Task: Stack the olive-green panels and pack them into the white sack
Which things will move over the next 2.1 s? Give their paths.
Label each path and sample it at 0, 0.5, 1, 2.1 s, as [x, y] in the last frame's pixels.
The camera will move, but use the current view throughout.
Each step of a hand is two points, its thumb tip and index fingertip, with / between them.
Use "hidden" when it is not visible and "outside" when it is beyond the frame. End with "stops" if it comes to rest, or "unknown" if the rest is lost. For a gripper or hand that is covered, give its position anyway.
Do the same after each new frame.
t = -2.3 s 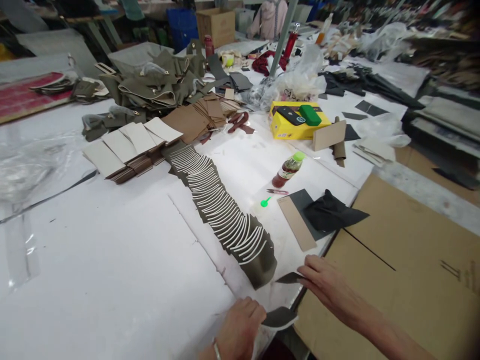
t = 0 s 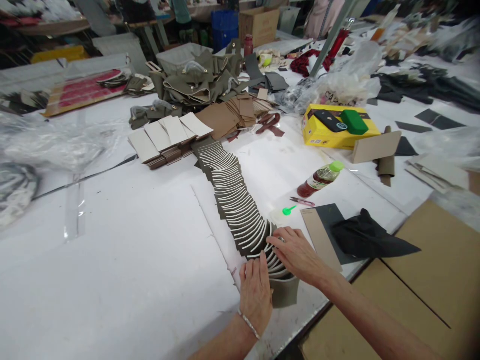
stack of olive-green panels: [275, 267] [278, 268] [283, 271] outside
left hand: [267, 285]/[264, 253] [271, 287]/[265, 256] [270, 288]/[274, 269] [267, 334]/[263, 305]
right hand: [277, 248]/[268, 245] [270, 241]/[260, 237] [291, 301]/[277, 261] outside

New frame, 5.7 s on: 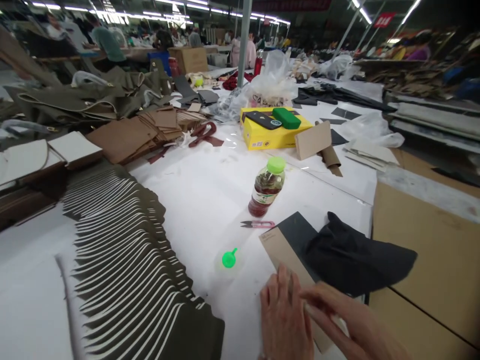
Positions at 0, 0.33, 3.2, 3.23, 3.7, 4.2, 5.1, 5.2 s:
black pen: hidden hidden hidden hidden hidden hidden [407, 239] [342, 218]
black cloth: [356, 259] [356, 259] [356, 259] [356, 259] [356, 259] [356, 259] [363, 262] [381, 259]
right hand: [307, 308]/[296, 309] [282, 245]/[275, 245] unknown

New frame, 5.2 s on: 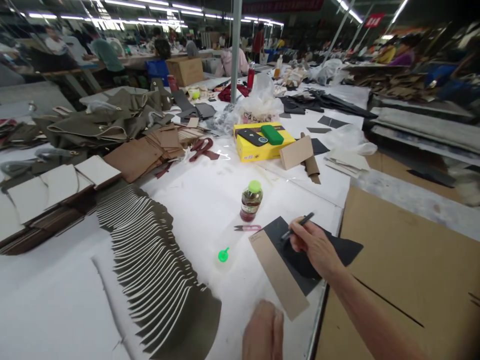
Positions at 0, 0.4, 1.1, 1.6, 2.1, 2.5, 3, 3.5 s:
black pen: [297, 226] [281, 233] [280, 235] [280, 235] [281, 234] [281, 234] [282, 235] [285, 229]
left hand: [281, 316]/[287, 329] [269, 266]/[270, 260] [269, 264]/[272, 265] stops
right hand: [294, 224]/[295, 230] [270, 230]/[273, 235] [269, 232]/[270, 236] [270, 231]/[271, 237] [270, 231]/[272, 237] [270, 230]/[272, 236] [271, 231]/[272, 236] [276, 225]/[278, 232]

